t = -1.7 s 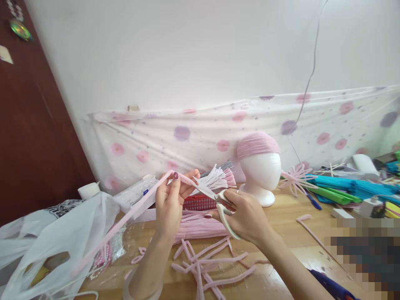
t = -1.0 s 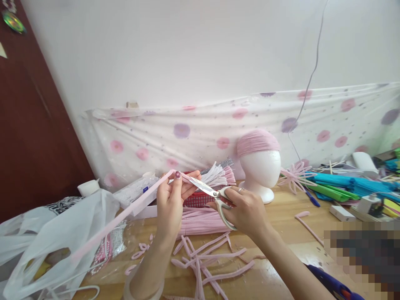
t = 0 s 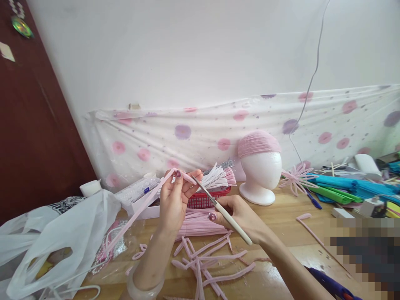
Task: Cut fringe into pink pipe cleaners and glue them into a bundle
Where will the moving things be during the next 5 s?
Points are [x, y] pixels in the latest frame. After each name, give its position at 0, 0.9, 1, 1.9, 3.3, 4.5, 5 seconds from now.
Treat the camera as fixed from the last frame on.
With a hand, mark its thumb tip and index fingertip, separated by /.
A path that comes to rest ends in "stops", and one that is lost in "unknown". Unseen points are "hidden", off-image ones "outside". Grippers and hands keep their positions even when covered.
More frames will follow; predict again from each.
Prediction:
white-handled scissors: [216, 204] [216, 203] [216, 204] [218, 202] [236, 197] [235, 190] [215, 206]
bent pink pipe cleaner: [150, 197] [152, 200] [152, 201] [147, 189] [131, 180] [208, 171] [175, 162]
left hand: [184, 170]/[182, 176] [186, 172]/[184, 177] [185, 171]/[183, 176] [185, 171]/[182, 177] [183, 178]/[183, 181] [212, 187]/[211, 191] [181, 171]/[175, 178]
right hand: [206, 220]/[227, 219] [204, 217]/[226, 220] [204, 217]/[226, 220] [208, 216]/[225, 215] [239, 204]/[251, 216] [225, 194]/[222, 203] [204, 219]/[223, 224]

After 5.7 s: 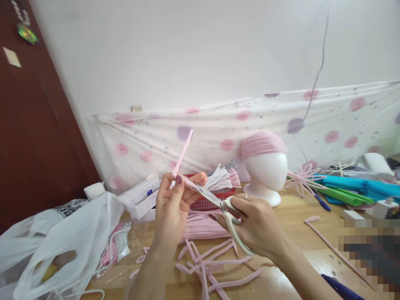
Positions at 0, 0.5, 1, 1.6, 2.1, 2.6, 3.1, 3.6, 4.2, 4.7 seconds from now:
white-handled scissors: [224, 206] [225, 204] [224, 203] [224, 204] [224, 205] [224, 205] [235, 201] [228, 210] stops
bent pink pipe cleaner: [179, 163] [178, 166] [175, 171] [175, 171] [177, 164] [179, 170] [177, 172] [181, 171] stops
right hand: [219, 213]/[241, 223] [221, 208]/[241, 221] [218, 210]/[237, 217] [218, 211]/[244, 220] [214, 215]/[241, 219] [216, 214]/[240, 219] [222, 213]/[244, 216] [219, 225]/[246, 221] stops

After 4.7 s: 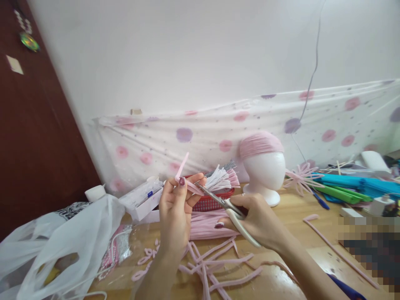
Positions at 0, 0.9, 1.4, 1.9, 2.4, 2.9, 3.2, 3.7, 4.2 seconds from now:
white-handled scissors: [227, 207] [226, 206] [234, 200] [237, 193] [251, 188] [244, 198] [250, 191] [233, 201] [234, 205]
bent pink pipe cleaner: [180, 171] [181, 170] [177, 171] [186, 179] [203, 188] [219, 209] [215, 192] [216, 197] [216, 204]
left hand: [188, 178]/[185, 186] [188, 177]/[187, 187] [185, 176]/[182, 185] [191, 179]/[185, 185] [210, 189]/[201, 195] [223, 209]/[222, 215] [220, 193]/[219, 197] [218, 198]/[221, 198] [219, 204]/[222, 207]
right hand: [217, 222]/[246, 220] [218, 218]/[247, 220] [220, 213]/[246, 213] [228, 200]/[244, 209] [224, 199]/[227, 200] [228, 211]/[230, 208] [234, 195]/[247, 204] [231, 207]/[247, 212] [232, 212]/[248, 217]

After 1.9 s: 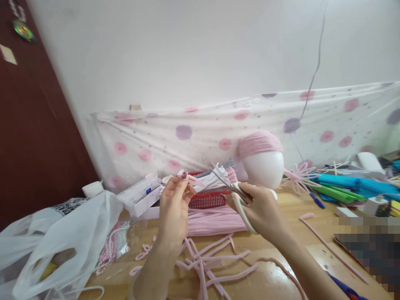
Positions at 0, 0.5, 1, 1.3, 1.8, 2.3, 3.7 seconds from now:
white-handled scissors: [236, 191] [250, 186] [243, 196] [249, 189] [232, 198] [233, 202] [233, 211]
bent pink pipe cleaner: [185, 176] [203, 186] [218, 206] [215, 189] [215, 194] [215, 201] [216, 208]
left hand: [191, 177]/[184, 182] [209, 186]/[200, 192] [222, 207]/[221, 213] [219, 191]/[218, 195] [217, 195]/[220, 196] [219, 202]/[221, 204] [221, 211]/[222, 211]
right hand: [227, 198]/[243, 207] [223, 197]/[226, 198] [227, 208]/[229, 206] [233, 193]/[246, 202] [230, 204]/[246, 210] [231, 209]/[247, 215] [226, 218]/[246, 219]

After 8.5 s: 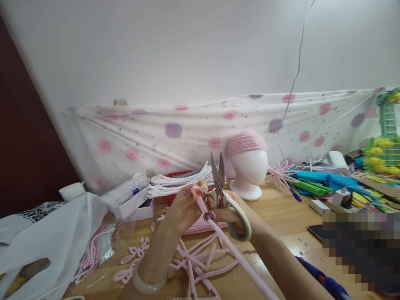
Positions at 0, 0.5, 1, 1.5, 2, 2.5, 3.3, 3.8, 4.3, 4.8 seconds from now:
white-handled scissors: [221, 193] [222, 193] [230, 188] [225, 187] [221, 195] [222, 195] [218, 200] [226, 187] [218, 191] [218, 195]
bent pink pipe cleaner: [222, 236] [223, 240] [218, 241] [211, 242] [212, 245] [214, 243] [200, 242] [205, 236] [189, 239] [196, 237]
left hand: [197, 190]/[200, 197] [201, 188]/[200, 195] [213, 195]/[206, 194] [214, 193]/[209, 198] [209, 190]/[206, 196] [211, 195]/[202, 191] [198, 197]/[201, 193] [203, 187]/[201, 187] [200, 186]/[200, 189] [204, 190]/[205, 193]
right hand: [205, 222]/[214, 212] [208, 222]/[217, 212] [210, 210]/[221, 203] [209, 208]/[216, 206] [206, 221]/[217, 212] [208, 220]/[215, 213] [205, 217]/[215, 210] [210, 204]/[217, 204] [218, 202]/[232, 205] [220, 204]/[234, 208]

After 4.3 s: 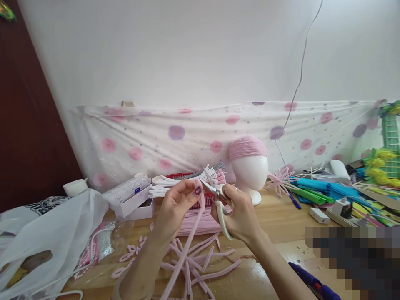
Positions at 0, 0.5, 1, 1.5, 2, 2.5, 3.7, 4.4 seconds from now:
bent pink pipe cleaner: [189, 238] [196, 237] [195, 233] [196, 235] [199, 226] [199, 226] [192, 202] [193, 208]
left hand: [201, 188]/[201, 191] [205, 192]/[206, 195] [203, 191]/[204, 195] [201, 191]/[202, 195] [202, 191]/[204, 194] [203, 189]/[203, 193] [194, 174]/[195, 179] [199, 179]/[198, 187]
right hand: [217, 205]/[231, 208] [220, 207]/[233, 211] [218, 207]/[230, 212] [218, 204]/[232, 211] [217, 202]/[230, 208] [218, 201]/[228, 203] [210, 199]/[212, 196] [211, 198]/[219, 201]

